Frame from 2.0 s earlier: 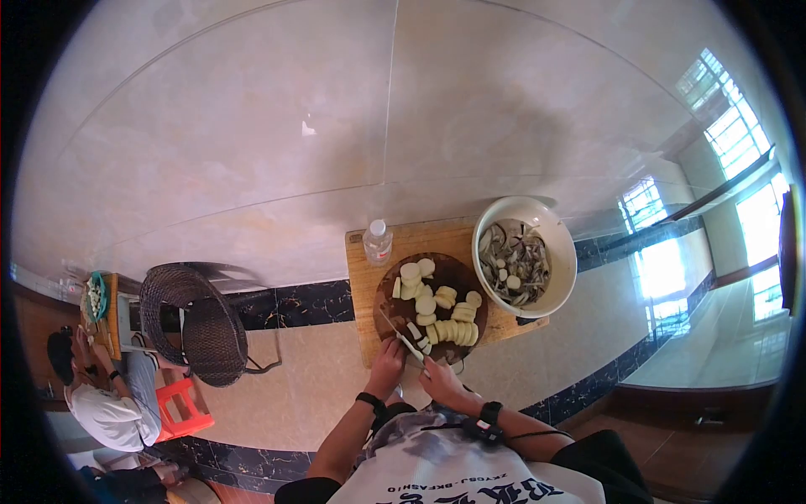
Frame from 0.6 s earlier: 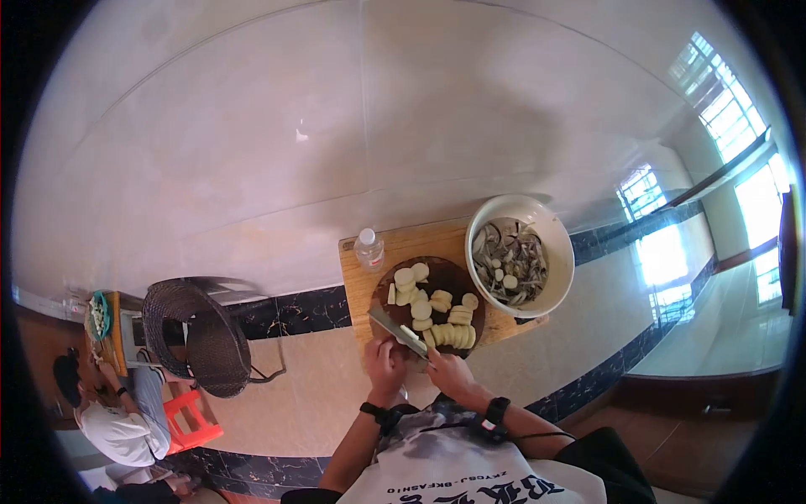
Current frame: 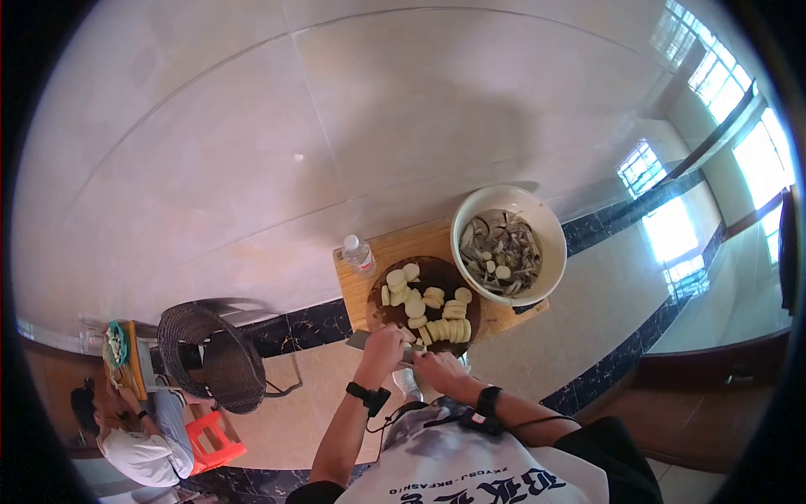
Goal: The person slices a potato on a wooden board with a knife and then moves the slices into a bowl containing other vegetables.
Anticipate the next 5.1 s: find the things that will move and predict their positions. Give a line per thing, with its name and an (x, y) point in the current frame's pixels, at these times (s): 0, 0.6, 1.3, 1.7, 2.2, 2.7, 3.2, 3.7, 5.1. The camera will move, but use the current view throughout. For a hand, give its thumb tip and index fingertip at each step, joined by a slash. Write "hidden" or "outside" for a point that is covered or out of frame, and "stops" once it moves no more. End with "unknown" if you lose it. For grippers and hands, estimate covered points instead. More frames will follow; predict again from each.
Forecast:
steel kitchen cleaver: (375, 345) (409, 353) (448, 314) (450, 317) (451, 318) (457, 320) (449, 327) (440, 333) (399, 349)
pale peeled vegetable piece: (405, 338) (395, 317) (395, 322) hidden hidden hidden hidden hidden hidden
round pale vegetable slice: (419, 335) (419, 335) (419, 335) (419, 335) (419, 335) (419, 335) (417, 336) (396, 349) (405, 353)
left hand: (403, 342)/(401, 343) (397, 314)/(396, 312) (420, 347)/(413, 339) (405, 334)/(392, 322) (407, 338)/(396, 318) (402, 335)/(392, 318) (429, 342)/(417, 336) (398, 355)/(391, 347) (407, 368)/(407, 354)
right hand: (426, 367)/(424, 359) (445, 371)/(446, 366) (474, 355)/(479, 350) (469, 350)/(478, 350) (472, 353)/(480, 351) (475, 352)/(483, 352) (468, 354)/(476, 355) (457, 360)/(465, 360) (424, 382)/(430, 376)

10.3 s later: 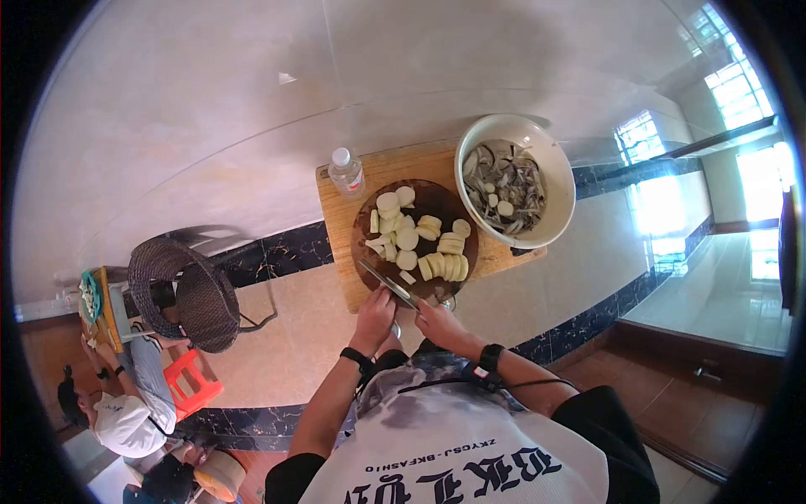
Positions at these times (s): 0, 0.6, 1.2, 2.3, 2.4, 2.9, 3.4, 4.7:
right hand: (417, 316)/(420, 308) (425, 320)/(431, 317) (425, 324)/(433, 321) (424, 328)/(430, 322) (423, 326)/(428, 320) (413, 313)/(419, 307) (432, 322)/(439, 319) (418, 316)/(423, 311)

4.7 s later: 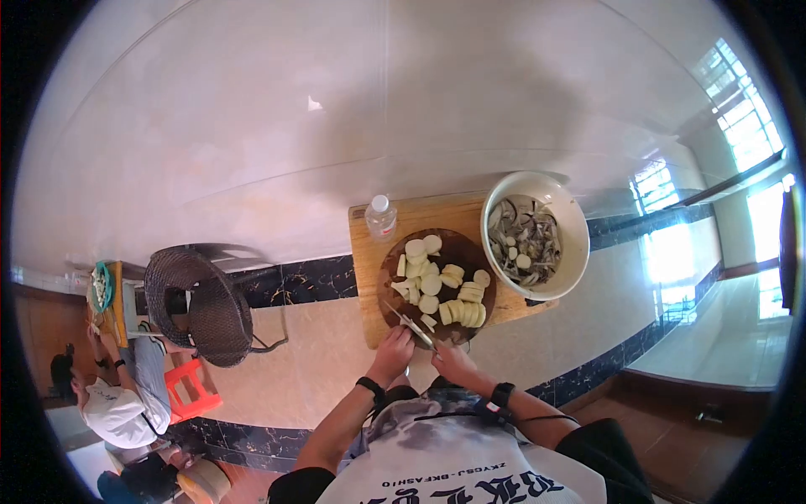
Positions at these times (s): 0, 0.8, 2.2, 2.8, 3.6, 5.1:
steel kitchen cleaver: (408, 324) (422, 319) (415, 331) (407, 325) (417, 320) (466, 310)
left hand: (412, 348)/(412, 339) (416, 340)/(418, 329) (411, 347)/(411, 335) (413, 351)/(411, 339) (416, 346)/(415, 329) (449, 323)/(441, 301)
right hand: (435, 356)/(439, 352) (448, 359)/(453, 357) (448, 361)/(453, 354) (436, 353)/(441, 346) (444, 356)/(450, 353) (481, 348)/(485, 348)

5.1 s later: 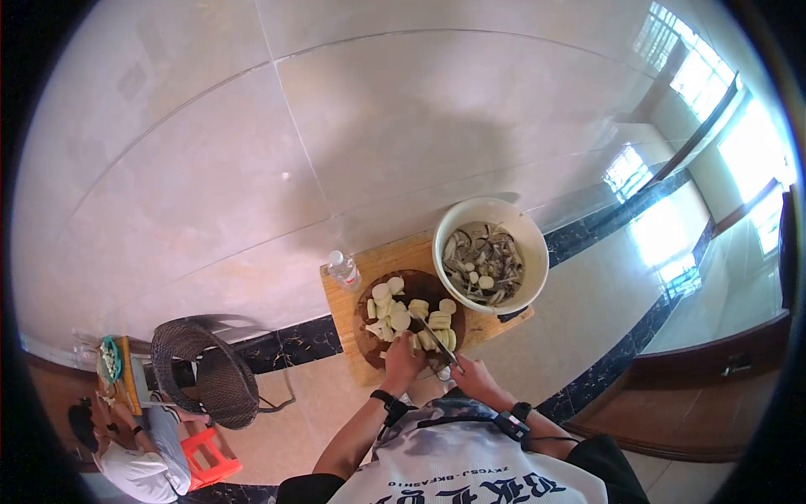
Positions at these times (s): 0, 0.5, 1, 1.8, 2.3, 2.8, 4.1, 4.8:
steel kitchen cleaver: (431, 335) (405, 344) (386, 362) (402, 350) (394, 356) (390, 362) (383, 354) (389, 358)
round pale vegetable slice: (417, 341) (375, 351) (351, 372) (387, 363) (386, 358) stops
left hand: (419, 351)/(409, 333) (384, 352)/(377, 341) (356, 373)/(351, 368) (386, 368)/(376, 359) (394, 375)/(394, 364) stops
right hand: (451, 367)/(457, 366) (433, 375)/(440, 372) (418, 388)/(425, 386) (429, 381)/(435, 378) (422, 387)/(429, 384) (414, 392)/(420, 388) (411, 382)/(415, 376) (417, 384)/(422, 382)

